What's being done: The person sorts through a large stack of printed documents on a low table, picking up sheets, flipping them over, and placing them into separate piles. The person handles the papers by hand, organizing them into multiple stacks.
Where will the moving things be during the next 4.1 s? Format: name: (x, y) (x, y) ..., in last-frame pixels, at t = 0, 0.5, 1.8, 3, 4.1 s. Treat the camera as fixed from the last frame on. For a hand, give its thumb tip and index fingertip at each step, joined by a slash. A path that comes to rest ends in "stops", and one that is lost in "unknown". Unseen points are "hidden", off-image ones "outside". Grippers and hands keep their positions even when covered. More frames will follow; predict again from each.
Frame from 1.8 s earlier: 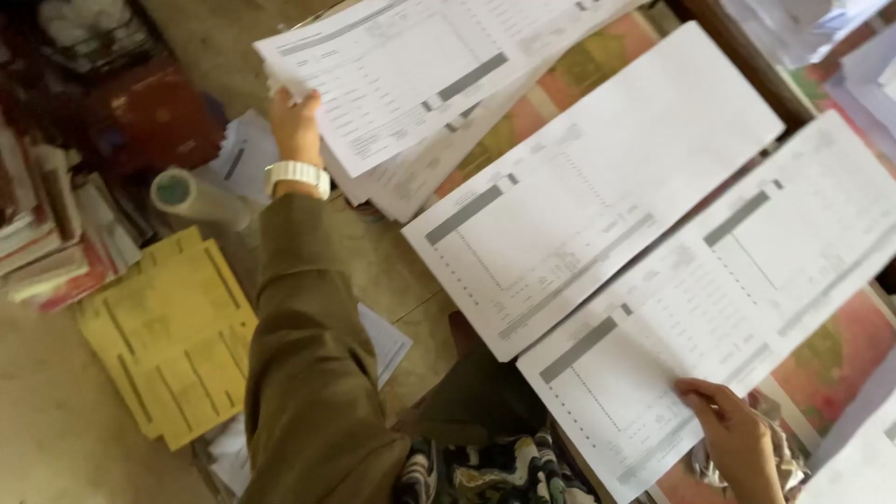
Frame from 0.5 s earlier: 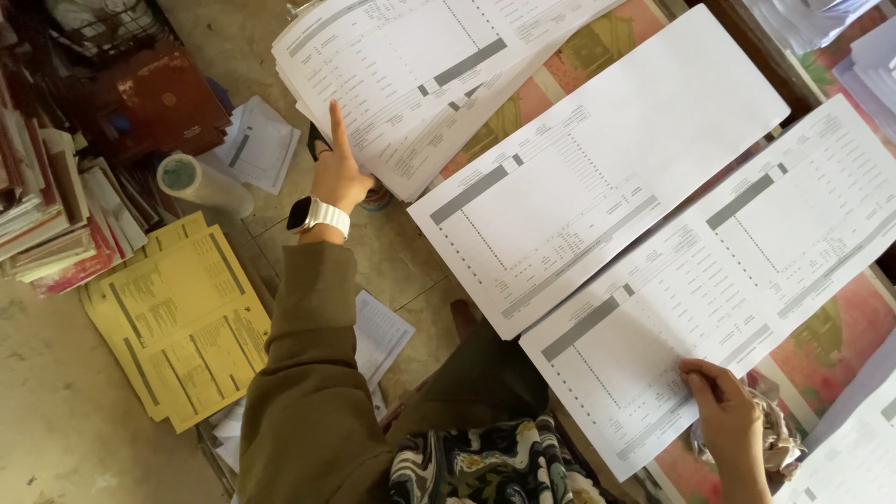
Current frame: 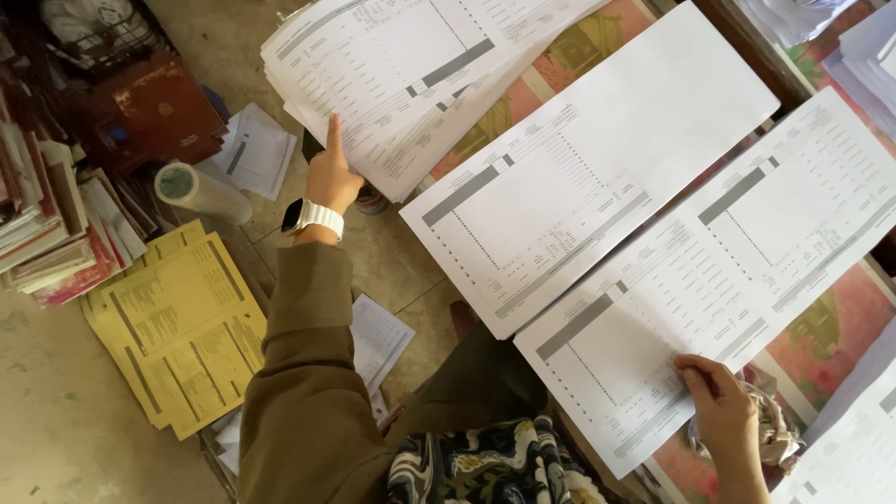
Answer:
crumpled cloth rag: (763, 427) (763, 427) (766, 455) (752, 467) (745, 476)
left hand: (352, 178)/(328, 114) (349, 186)/(324, 116) (740, 483)/(767, 480) (709, 463)/(705, 474) outside
right hand: (688, 375)/(680, 363) (684, 375)/(679, 364) (734, 473)/(742, 462) (717, 496)/(720, 489) outside

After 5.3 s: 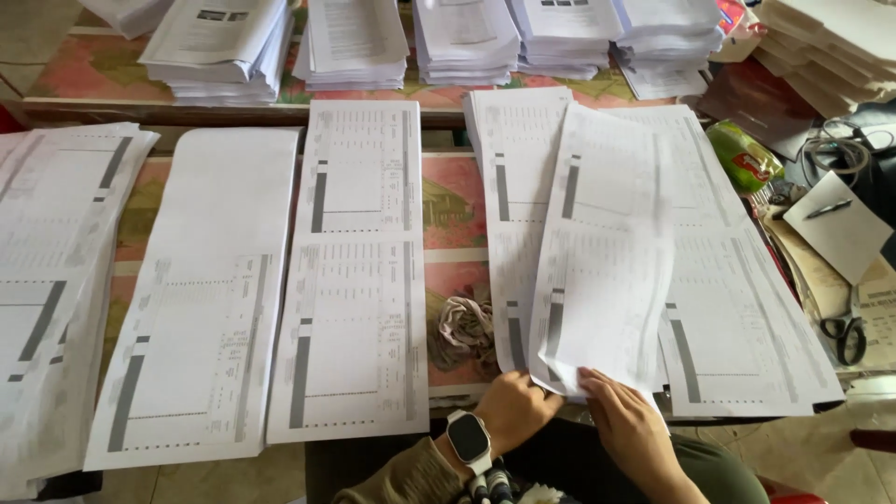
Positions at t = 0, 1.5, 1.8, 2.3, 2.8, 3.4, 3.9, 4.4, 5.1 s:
set of long printed forms: (609, 245) (401, 222) (394, 265) (332, 209) (339, 262) (369, 89) (241, 234) (202, 258) (318, 286)
left hand: (547, 392)/(555, 394) (342, 412)/(346, 383) (353, 456)/(355, 419) (333, 417)/(334, 415) (324, 408)/(328, 402) (194, 462)/(165, 396) (175, 443)/(167, 419) (185, 433)/(182, 432) (443, 423)/(448, 405)
right hand: (587, 400)/(583, 379) (382, 350)/(343, 334) (412, 297)/(413, 294) (322, 305)/(291, 300) (348, 418)/(342, 393) (398, 54)/(423, 81) (242, 345)/(217, 338) (178, 359)/(166, 359) (430, 379)/(422, 362)

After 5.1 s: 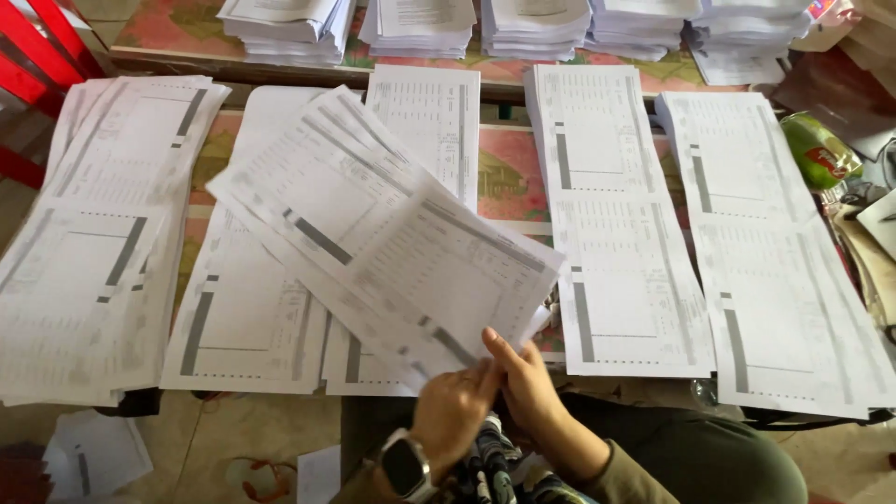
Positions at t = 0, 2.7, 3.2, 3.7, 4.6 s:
set of long printed forms: (385, 238) (47, 224) (86, 269) (97, 279) (147, 210)
crumpled cloth rag: (520, 297) (520, 297) (520, 297) (520, 297) (542, 292)
left hand: (497, 376)/(503, 360) (10, 332)/(3, 333) (75, 351)/(66, 358) (81, 354)/(73, 361) (532, 299)/(540, 294)
right hand: (489, 333)/(477, 320) (278, 195)/(288, 225) unknown

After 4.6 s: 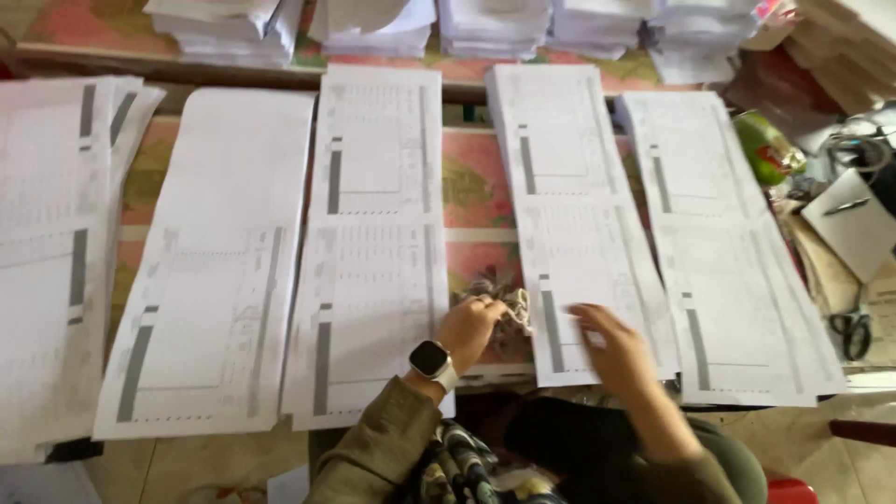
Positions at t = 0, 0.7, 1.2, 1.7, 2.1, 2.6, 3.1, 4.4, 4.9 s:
set of long printed forms: (711, 227) (730, 258) (726, 249) (703, 234) (744, 247) (661, 248) hidden (442, 60) (194, 218)
crumpled cloth rag: (501, 305) (491, 282) stops
left hand: (492, 314)/(499, 309) (594, 377)/(602, 363) (578, 372)/(582, 387) (584, 395)/(582, 380) (579, 396)/(583, 371) (593, 382)/(602, 376) (393, 422)/(381, 360) (192, 467)/(184, 395) (229, 422)/(226, 405)
right hand: (583, 332)/(572, 313) (814, 382)/(823, 402) (797, 399)/(776, 381) (680, 361)/(674, 350) (842, 286)/(845, 313) (617, 378)/(609, 358) unknown

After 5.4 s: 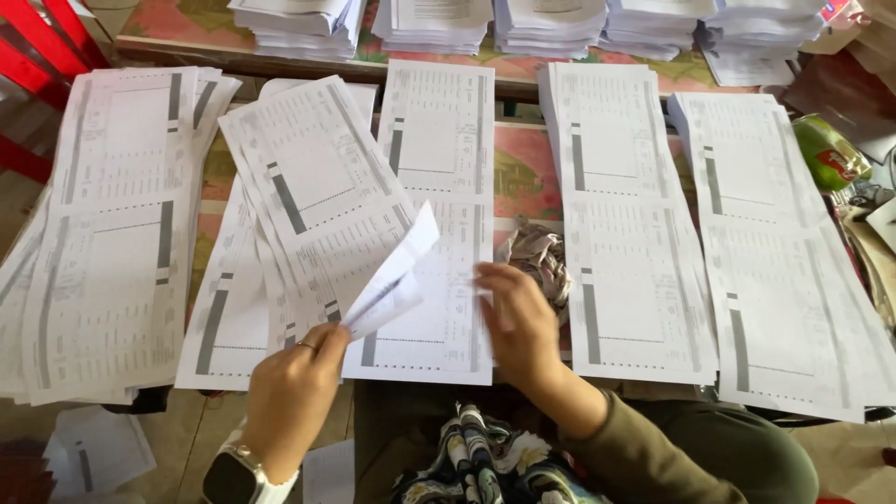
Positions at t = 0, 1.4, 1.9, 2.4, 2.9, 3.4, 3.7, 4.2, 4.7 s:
set of long printed forms: (329, 217) (581, 248) (525, 293) (147, 174) (69, 227) (119, 236) (106, 239) (91, 215) (91, 215)
crumpled cloth rag: (536, 263) (536, 263) (536, 263) (536, 263) (536, 263) (536, 263) (531, 253) (509, 275) (531, 281)
left hand: (349, 344)/(348, 332) (372, 303)/(362, 283) (292, 355)/(300, 347) (3, 344)/(3, 342) outside (15, 372)/outside outside (495, 296)/(503, 247) (578, 304)/(591, 292)
right hand: (471, 300)/(459, 285) (768, 328)/(774, 345) (726, 261)/(737, 245) (426, 79)/(430, 67) (481, 262)/(474, 259) (562, 260)/(559, 257) (551, 287)/(538, 272) (537, 276)/(543, 263) (753, 408)/(752, 361)

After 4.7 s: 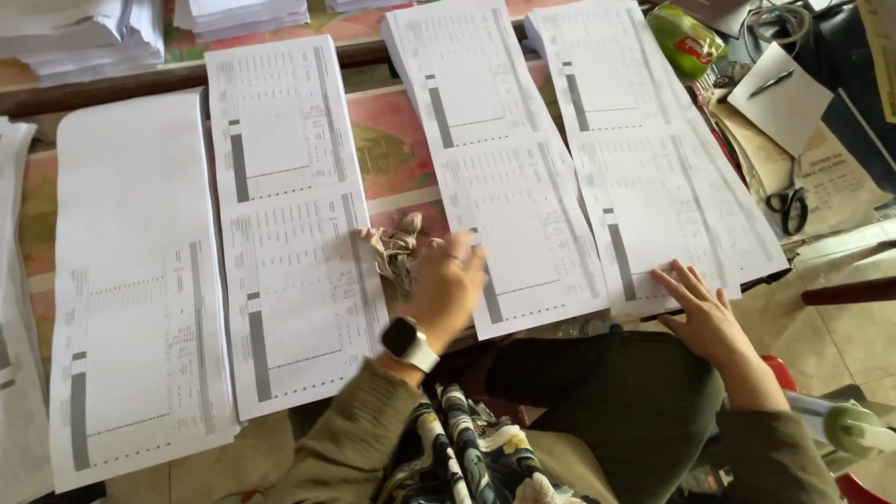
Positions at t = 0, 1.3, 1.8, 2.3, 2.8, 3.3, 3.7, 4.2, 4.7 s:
set of long printed forms: (633, 140) (669, 160) (609, 143) (544, 170) (325, 80) (240, 208) (244, 249) (283, 85) (109, 231)
left hand: (472, 269)/(479, 254) (527, 321)/(527, 323) (535, 315)/(536, 314) (405, 338)/(405, 302) (293, 405)/(301, 392) (315, 388)/(304, 387) (295, 401)/(293, 388) (179, 468)/(127, 414) (165, 470)/(170, 438)
right hand: (664, 315)/(655, 271) (758, 302)/(735, 296) (618, 270)/(607, 256) (634, 221)/(616, 207) (330, 187)/(303, 176) (304, 293)/(273, 282) (325, 392)/(305, 377) (276, 18)/(307, 40) (212, 374)/(158, 382)

